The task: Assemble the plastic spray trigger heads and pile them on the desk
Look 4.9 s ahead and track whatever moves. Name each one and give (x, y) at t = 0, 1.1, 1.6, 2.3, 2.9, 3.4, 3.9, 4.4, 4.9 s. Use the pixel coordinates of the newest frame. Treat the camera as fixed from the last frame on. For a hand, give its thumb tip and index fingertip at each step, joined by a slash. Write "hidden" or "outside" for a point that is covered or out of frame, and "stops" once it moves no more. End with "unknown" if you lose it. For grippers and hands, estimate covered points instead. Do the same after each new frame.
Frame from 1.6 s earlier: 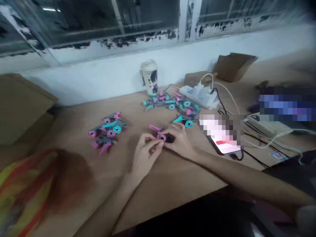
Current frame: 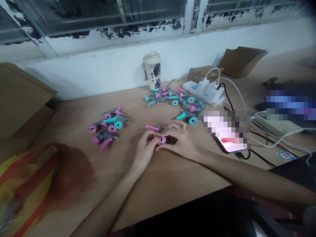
pink and grey spray trigger head: (160, 135) (115, 104) (111, 120) stops
teal and grey spray trigger head: (189, 117) (189, 117) (189, 117) (192, 116) (167, 122) (163, 134) (164, 136) stops
left hand: (160, 137)/(159, 139) (112, 105)/(107, 101) (111, 132)/(105, 125) (193, 122)/(190, 120) (162, 122)/(160, 127) (159, 138)/(158, 144) (162, 143)/(161, 143) (163, 143)/(157, 147) (162, 144)/(159, 146)
right hand: (158, 146)/(158, 138) (159, 141)/(164, 129) (157, 145)/(162, 135) (160, 143)/(162, 143) (167, 135)/(168, 131) (163, 142)/(159, 134) (162, 142)/(163, 139) (161, 145)/(161, 142) (161, 145)/(160, 141)

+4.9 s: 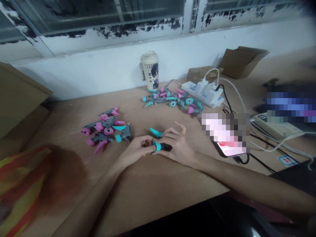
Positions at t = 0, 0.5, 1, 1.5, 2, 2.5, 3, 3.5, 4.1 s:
left hand: (158, 147)/(155, 149) (158, 146)/(158, 146) (159, 146)/(157, 148) (157, 145)/(156, 147) (156, 145)/(154, 152) (154, 146)/(154, 147) (159, 145)/(158, 144) (158, 144)/(158, 142) (157, 142)/(159, 141)

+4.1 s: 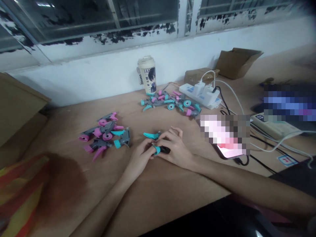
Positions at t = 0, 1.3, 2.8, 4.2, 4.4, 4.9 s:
teal and grey spray trigger head: (159, 144) (164, 137) (159, 142) (161, 139) (160, 140) (141, 135)
left hand: (157, 147)/(159, 145) (147, 141)/(148, 143) (154, 149)/(154, 149) (156, 149)/(158, 149) (155, 147)/(153, 142) (141, 140)/(141, 135)
right hand: (156, 151)/(156, 148) (159, 143)/(160, 138) (159, 151)/(157, 144) (157, 148)/(158, 141) (156, 148)/(158, 141) (154, 154)/(158, 137)

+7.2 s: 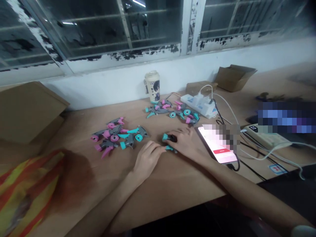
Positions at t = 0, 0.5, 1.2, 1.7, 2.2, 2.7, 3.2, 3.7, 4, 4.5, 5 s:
teal and grey spray trigger head: (170, 142) (167, 139) (164, 154) (166, 160) (166, 154) (166, 152) (166, 155) (166, 152) (165, 153) (166, 148) (165, 148)
left hand: (162, 152)/(165, 150) (148, 140)/(147, 136) (159, 155)/(156, 148) (158, 160)/(157, 155) (156, 156)/(158, 151) (156, 154)/(159, 147) (159, 156)/(159, 150) (158, 153)/(158, 147) (158, 150)/(158, 148) (155, 145)/(155, 143) (155, 144)/(157, 143)
right hand: (165, 140)/(166, 137) (164, 137)/(167, 132) (161, 157)/(155, 148) (160, 166)/(156, 158) (159, 160)/(159, 151) (159, 155)/(159, 149) (158, 162)/(157, 152) (159, 153)/(157, 146) (157, 155)/(157, 148) (159, 151)/(159, 142) (158, 152)/(159, 143)

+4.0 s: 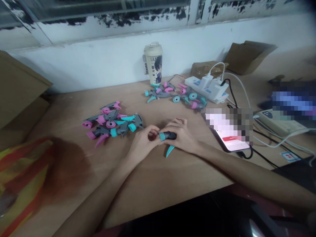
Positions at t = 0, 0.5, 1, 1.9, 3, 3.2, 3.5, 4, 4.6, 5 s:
teal and grey spray trigger head: (168, 140) (170, 135) (169, 134) (170, 136) (170, 137) (170, 137) (170, 138) (170, 133) (169, 133) (169, 137)
left hand: (161, 137)/(160, 134) (158, 131)/(158, 129) (158, 130)/(160, 129) (162, 134)/(161, 132) (161, 135)/(160, 135) (162, 136)/(162, 135) stops
right hand: (160, 142)/(160, 135) (162, 138)/(162, 128) (162, 138)/(162, 128) (163, 139)/(162, 129) (162, 141)/(162, 130) (162, 140)/(162, 131) (162, 142)/(162, 133) (164, 136)/(164, 127) (164, 135)/(165, 126) (162, 140)/(162, 131)

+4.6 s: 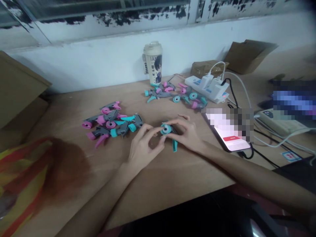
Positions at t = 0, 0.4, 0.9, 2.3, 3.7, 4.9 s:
teal and grey spray trigger head: (169, 133) (169, 137) (167, 139) (120, 114) stops
teal and grey spray trigger head: (153, 95) (153, 95) (153, 95) (153, 95) (152, 92) (167, 135)
left hand: (162, 138)/(164, 131) (162, 138)/(165, 135) (164, 137)/(162, 131) (103, 110)/(100, 108) (148, 94)/(149, 90) (160, 138)/(161, 129)
right hand: (165, 135)/(165, 126) (163, 140)/(163, 132) (161, 142)/(161, 131) (161, 138)/(164, 128) (162, 129)/(165, 124) (164, 140)/(160, 129)

